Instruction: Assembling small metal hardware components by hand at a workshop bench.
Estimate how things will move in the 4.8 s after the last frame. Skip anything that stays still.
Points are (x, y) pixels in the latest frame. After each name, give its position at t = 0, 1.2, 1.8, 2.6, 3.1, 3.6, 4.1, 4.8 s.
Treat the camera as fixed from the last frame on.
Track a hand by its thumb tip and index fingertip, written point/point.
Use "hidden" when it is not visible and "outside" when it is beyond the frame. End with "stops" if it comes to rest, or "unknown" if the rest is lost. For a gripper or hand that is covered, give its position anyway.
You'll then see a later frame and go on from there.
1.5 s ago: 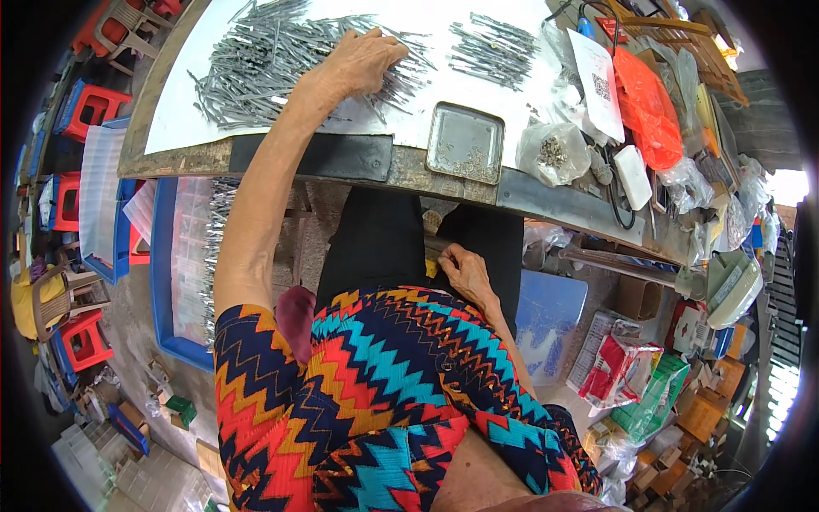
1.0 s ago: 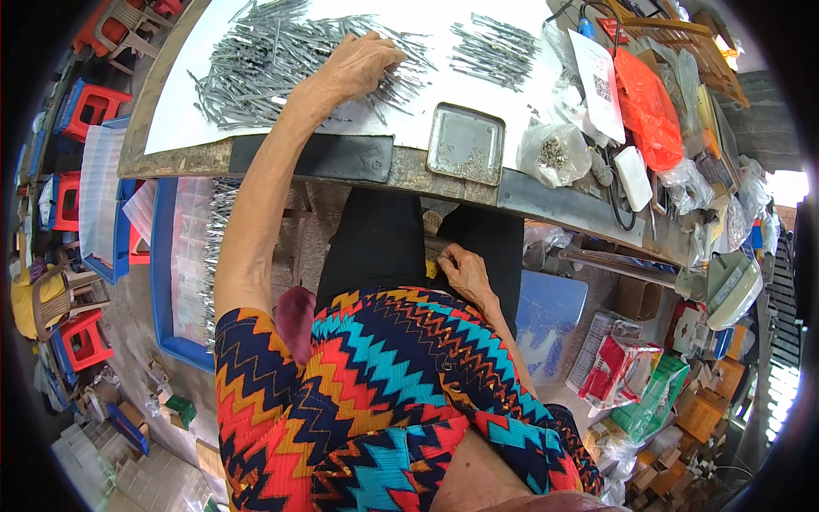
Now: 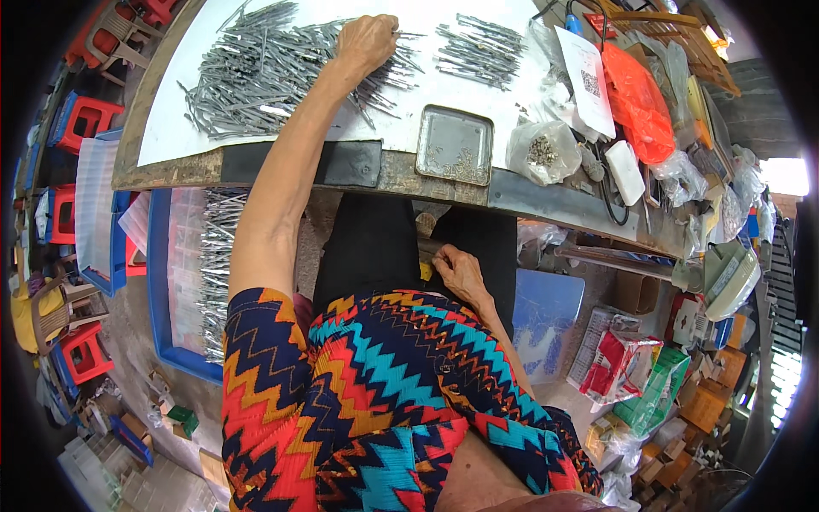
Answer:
left hand: (395, 39)/(393, 29) (385, 54)/(401, 51) (370, 64)/(388, 61) (379, 67)/(396, 66) (381, 74)/(398, 71) (381, 76)/(400, 73) (381, 82)/(401, 78) (377, 90)/(404, 82)

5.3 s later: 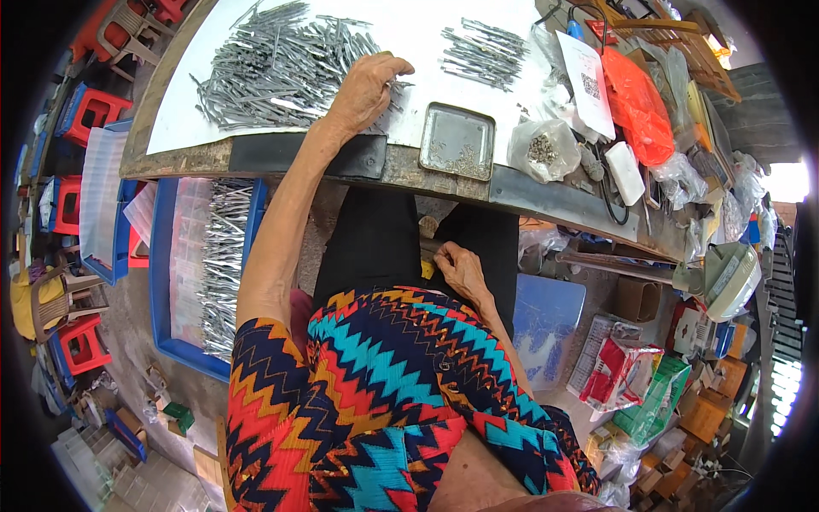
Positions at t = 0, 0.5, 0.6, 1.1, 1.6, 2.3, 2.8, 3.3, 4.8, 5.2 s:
slim silver metal rod: hidden (381, 122) (396, 129) (424, 166) (416, 169) (418, 165) (414, 176) (418, 163) (444, 150) (447, 148)
left hand: (381, 82)/(408, 70) (386, 121)/(406, 96) (397, 144)/(413, 122) (419, 186)/(435, 174) (417, 192)/(425, 179) (414, 179)/(422, 170) (408, 190)/(413, 180) (412, 179)/(417, 168) (442, 163)/(445, 157) (439, 159)/(443, 152)
right hand: (439, 256)/(443, 256) (439, 255)/(443, 256) (439, 255)/(442, 256) (438, 255)/(442, 255) (438, 258)/(443, 260) (427, 251)/(427, 247) (462, 149)/(461, 143) (452, 146)/(457, 141) (460, 148)/(465, 138) (461, 143)/(467, 133)

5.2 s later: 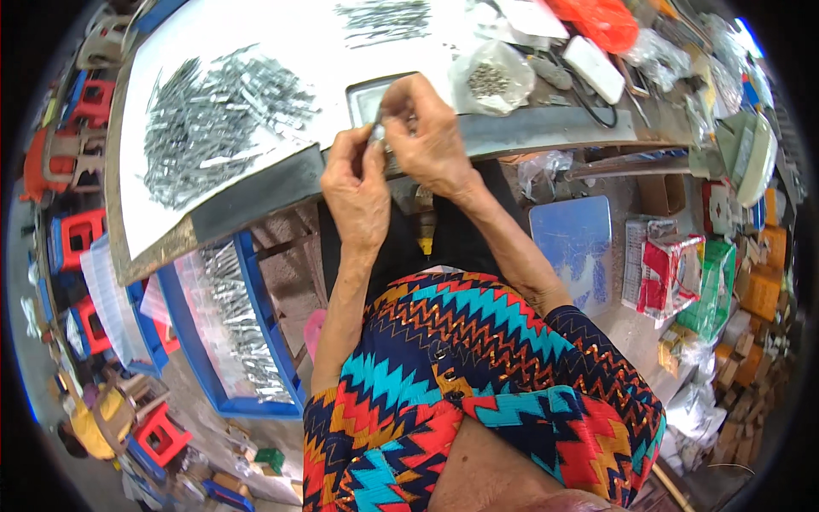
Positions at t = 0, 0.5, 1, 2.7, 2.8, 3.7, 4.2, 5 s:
left hand: (374, 144)/(376, 134) (376, 139)/(375, 131) (376, 141)/(377, 134) (386, 147)/(385, 130) (384, 148)/(386, 130) (379, 152)/(383, 133) (373, 150)/(383, 132) (382, 135)/(385, 118)
right hand: (389, 117)/(390, 104) (382, 113)/(389, 98) (379, 122)/(379, 124) (479, 78)/(479, 77) (479, 78)/(480, 76) (395, 136)/(393, 120) (398, 134)/(397, 103) (397, 115)/(399, 92)

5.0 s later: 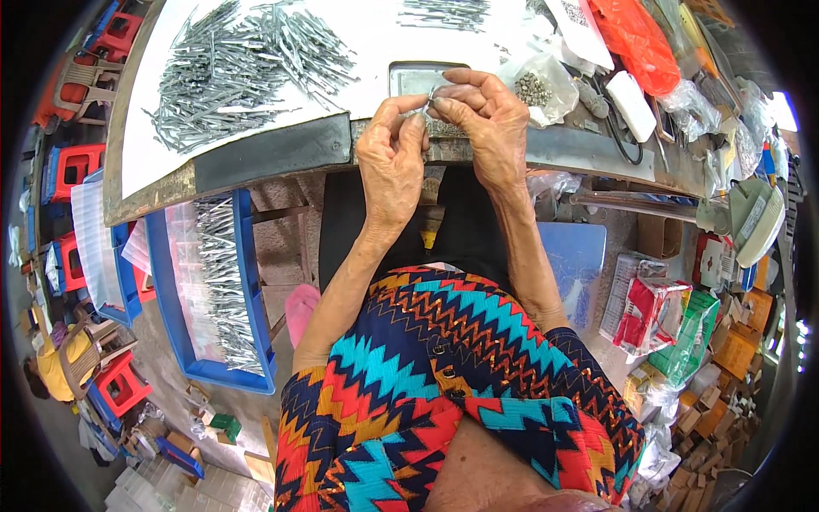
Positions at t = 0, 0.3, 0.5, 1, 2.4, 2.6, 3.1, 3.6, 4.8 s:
slim silver metal rod: (424, 110) (421, 109) (422, 108) (450, 112) (410, 107) (419, 106) (423, 109) (424, 108) (430, 107)
tiny silver metal fitting: (430, 96) (426, 95) (427, 95) (456, 100) hidden (425, 95) (431, 96) stops
left hand: (423, 117)/(430, 101) (421, 113)/(427, 98) (423, 112)/(429, 96) (438, 121)/(449, 110) (402, 120)/(407, 102) (412, 118)/(416, 102) (415, 121)/(422, 106) (420, 118)/(426, 103) (425, 119)/(432, 103)
right hand: (443, 101)/(448, 79) (439, 99)/(443, 83) (438, 98)/(441, 82) (452, 102)/(452, 82) (432, 100)/(434, 96) (433, 104)/(436, 94) (436, 105)/(441, 96) (439, 104)/(443, 84) (450, 89)/(444, 81)

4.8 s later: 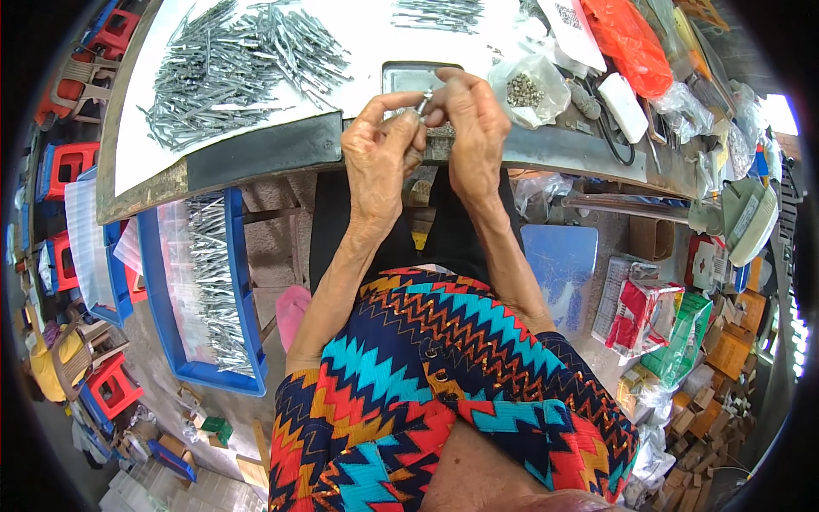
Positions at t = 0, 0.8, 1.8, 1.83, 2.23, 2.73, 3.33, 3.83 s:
slim silver metal rod: (422, 106) (421, 111) (434, 100) (436, 99) (417, 38) (423, 40) (402, 41) (402, 41)
right hand: (443, 88)/(437, 80) (431, 103)/(441, 78) (449, 84)/(446, 78) (453, 85)/(449, 78) (453, 161)/(454, 137) (485, 220)/(503, 197) (469, 185)/(495, 168) (503, 235)/(508, 214)

